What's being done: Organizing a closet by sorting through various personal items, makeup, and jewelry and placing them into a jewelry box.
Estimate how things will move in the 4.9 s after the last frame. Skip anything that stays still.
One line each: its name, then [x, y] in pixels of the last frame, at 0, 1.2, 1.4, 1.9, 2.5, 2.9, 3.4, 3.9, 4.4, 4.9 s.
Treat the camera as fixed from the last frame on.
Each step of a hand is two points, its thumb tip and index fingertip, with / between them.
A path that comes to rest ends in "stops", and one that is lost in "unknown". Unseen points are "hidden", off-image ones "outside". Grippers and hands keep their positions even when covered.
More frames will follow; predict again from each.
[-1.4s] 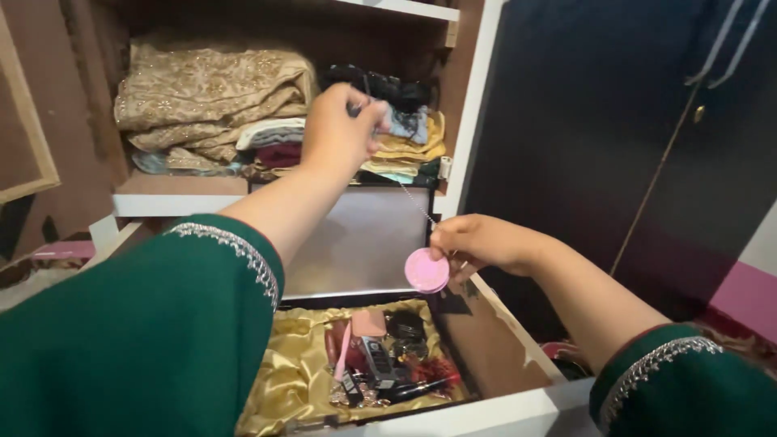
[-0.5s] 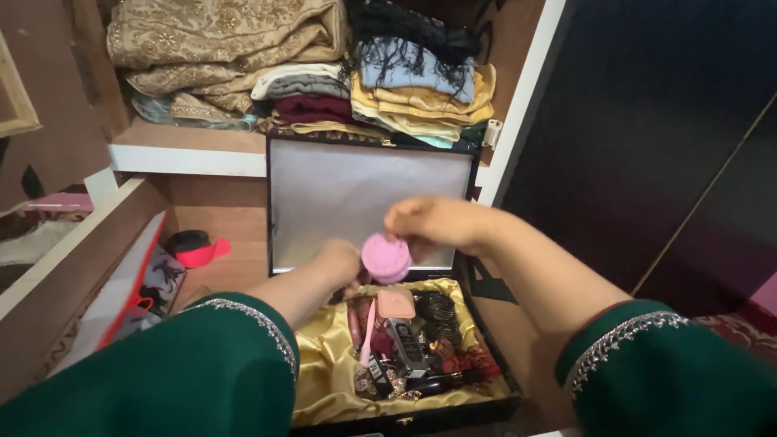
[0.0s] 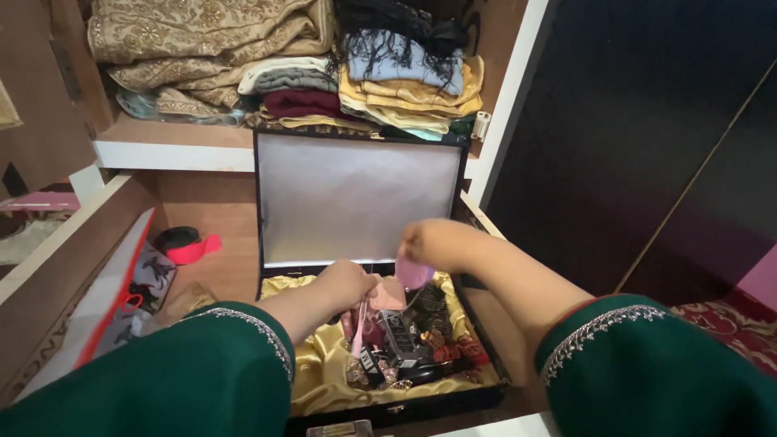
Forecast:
small round pink container: [414, 271] [399, 289] [398, 290] [418, 307] [418, 311] [424, 309] [423, 311] [420, 312] [422, 313] [429, 316]
left hand: [372, 286]/[374, 301] [365, 316]/[348, 326] [358, 307]/[346, 310] [371, 303]/[362, 299] [363, 328]/[371, 326] [364, 335]/[362, 327] [365, 335]/[362, 327] [367, 335]/[362, 326] [366, 335]/[361, 326] [380, 330]/[383, 314]
right hand: [403, 254]/[403, 255] [387, 273]/[391, 278] [383, 275]/[391, 278] [399, 294]/[404, 297] [406, 296]/[407, 294] [412, 293]/[414, 293] [412, 296]/[414, 295] [410, 296]/[412, 294] [410, 296]/[413, 295] [423, 306]/[435, 308]

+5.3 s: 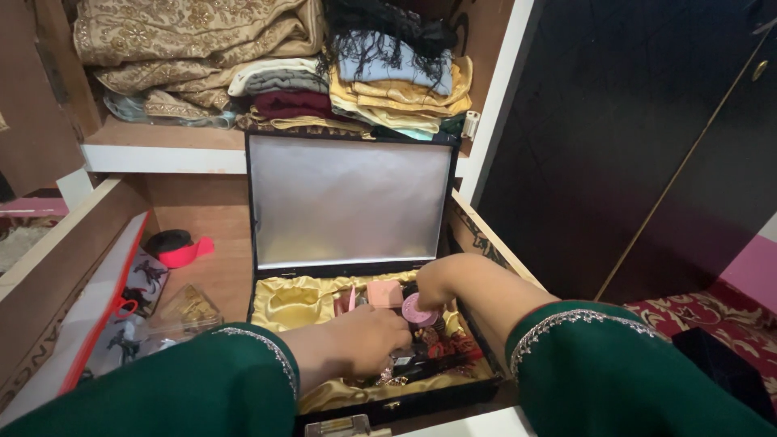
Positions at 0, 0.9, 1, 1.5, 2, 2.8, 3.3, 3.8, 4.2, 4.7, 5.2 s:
left hand: [386, 353]/[397, 351] [392, 358]/[400, 341] [393, 358]/[400, 342] [382, 326]/[389, 303] [399, 242]/[402, 216] [720, 382]/[731, 362] [669, 428]/[664, 414] outside outside outside outside
right hand: [433, 303]/[444, 313] [437, 305]/[441, 309] [437, 310]/[441, 309] [407, 290]/[418, 286] [424, 256]/[430, 253] [687, 382]/[696, 382] outside outside outside outside outside

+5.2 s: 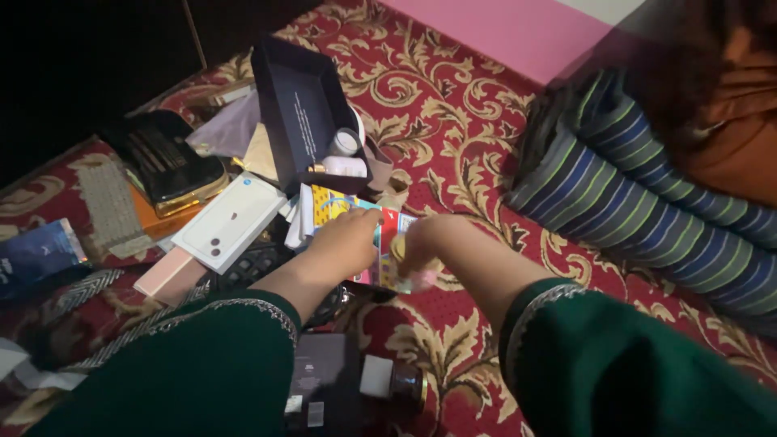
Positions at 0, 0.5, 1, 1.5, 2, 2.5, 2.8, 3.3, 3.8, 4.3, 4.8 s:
gold-lidded glass jar with pink contents: [410, 252] [331, 154] outside hidden hidden hidden hidden hidden outside outside hidden
left hand: [374, 248]/[380, 216] [354, 192]/[327, 103] outside unknown
right hand: [409, 284]/[423, 266] [327, 188]/[356, 179] outside unknown

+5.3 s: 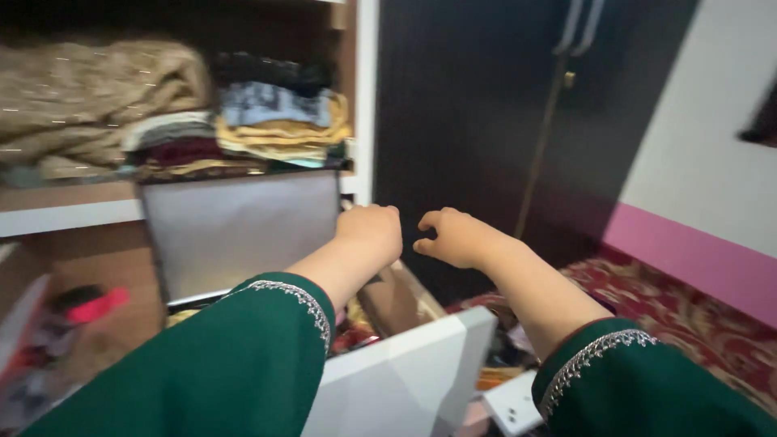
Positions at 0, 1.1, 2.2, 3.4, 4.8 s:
gold-lidded clear glass jar: hidden outside outside [451, 234] [217, 324]
left hand: [393, 235]/[387, 230] [661, 434]/[648, 427] outside/[660, 427] [455, 248]/[467, 181] [228, 350]/[225, 298]
right hand: [419, 243]/[421, 228] outside outside [426, 231]/[444, 208] [280, 308]/[289, 296]

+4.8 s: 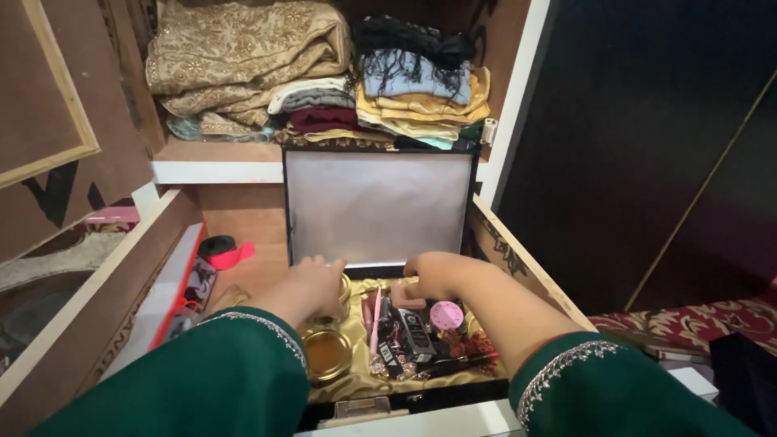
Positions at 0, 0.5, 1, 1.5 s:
left hand: [345, 319]/[344, 266] [338, 318]/[340, 274] [338, 311]/[340, 282] [343, 302]/[352, 283]

